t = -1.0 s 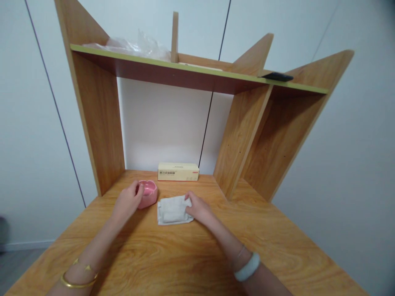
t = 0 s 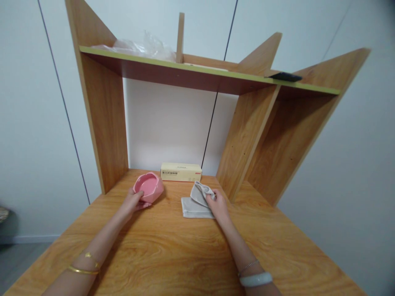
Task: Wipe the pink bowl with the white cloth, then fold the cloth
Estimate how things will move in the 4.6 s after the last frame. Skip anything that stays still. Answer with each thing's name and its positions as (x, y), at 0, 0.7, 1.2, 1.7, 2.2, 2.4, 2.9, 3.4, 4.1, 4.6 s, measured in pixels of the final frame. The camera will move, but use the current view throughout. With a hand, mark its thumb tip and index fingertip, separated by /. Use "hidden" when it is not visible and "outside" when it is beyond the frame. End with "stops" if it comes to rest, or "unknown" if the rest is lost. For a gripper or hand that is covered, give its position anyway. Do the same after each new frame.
pink bowl: (149, 188) (168, 196) (172, 198) (177, 202) (177, 203) (178, 203) (180, 202) (177, 200) (177, 202) (178, 204)
white cloth: (199, 202) (206, 194) (189, 197) (192, 207) (192, 206) (193, 206) (192, 210) stops
left hand: (145, 193)/(143, 186) (167, 204)/(160, 193) unknown
right hand: (207, 194)/(207, 195) (216, 179)/(215, 177) (180, 202)/(180, 198) (185, 204)/(194, 194) (190, 201)/(197, 186) (190, 201)/(197, 185) (193, 203)/(199, 187) (188, 201)/(200, 186) (190, 200)/(199, 185) (191, 203)/(198, 186)

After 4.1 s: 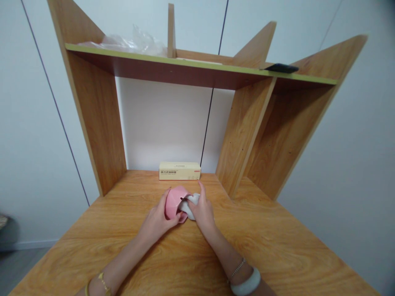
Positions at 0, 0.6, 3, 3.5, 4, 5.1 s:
pink bowl: (176, 201) (177, 204) (177, 202) (178, 203) (178, 198) (184, 195)

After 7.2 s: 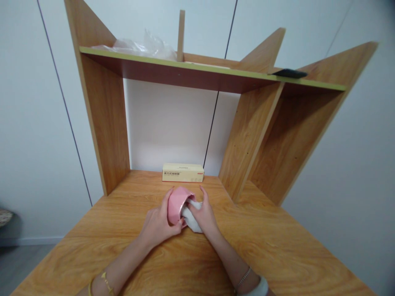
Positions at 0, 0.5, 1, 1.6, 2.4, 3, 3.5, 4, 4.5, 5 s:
left hand: (181, 219)/(172, 191) (182, 219)/(174, 189) (181, 217)/(171, 189) (181, 222)/(177, 193) (180, 218)/(172, 189) (180, 218)/(169, 187) (180, 218)/(173, 193) (180, 226)/(179, 194) (184, 221)/(177, 196) (177, 216)/(172, 190)

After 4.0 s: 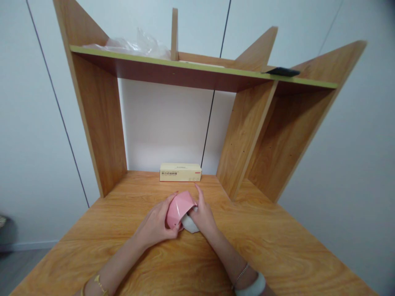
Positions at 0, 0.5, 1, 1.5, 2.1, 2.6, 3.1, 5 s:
pink bowl: (180, 207) (183, 198) (178, 199) (177, 206) (182, 200) (179, 205) (179, 206) (184, 196)
left hand: (177, 225)/(176, 194) (182, 220)/(174, 196) (174, 216)/(169, 190) (178, 223)/(174, 194) (184, 222)/(174, 192) (177, 222)/(173, 197) (179, 223)/(173, 196) (183, 219)/(173, 192)

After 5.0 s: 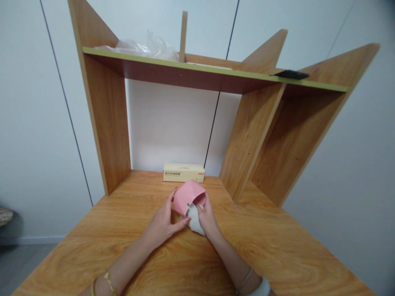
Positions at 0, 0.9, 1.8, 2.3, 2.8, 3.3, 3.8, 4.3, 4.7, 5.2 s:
pink bowl: (188, 197) (182, 208) (183, 199) (182, 207) (187, 199) (185, 198) (183, 200) (183, 205) (187, 198) (181, 204)
left hand: (187, 219)/(177, 193) (184, 225)/(177, 198) (183, 218)/(176, 197) (182, 224)/(177, 196) (184, 216)/(171, 187) (186, 219)/(176, 193) stops

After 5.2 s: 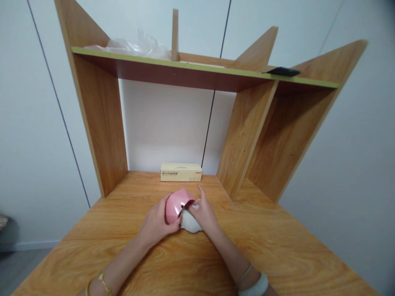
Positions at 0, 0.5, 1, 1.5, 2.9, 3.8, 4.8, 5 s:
pink bowl: (178, 204) (180, 204) (181, 198) (180, 204) (165, 195) (206, 192) (211, 196) (211, 196)
white cloth: (190, 220) (189, 221) (191, 219) hidden (190, 222) (173, 248) (179, 237) (179, 233)
left hand: (180, 219)/(173, 195) (179, 218)/(173, 192) (182, 220)/(174, 199) (181, 222)/(175, 201) (159, 194)/(162, 202) (172, 204)/(174, 206) (170, 209)/(174, 209) (170, 210)/(174, 209)

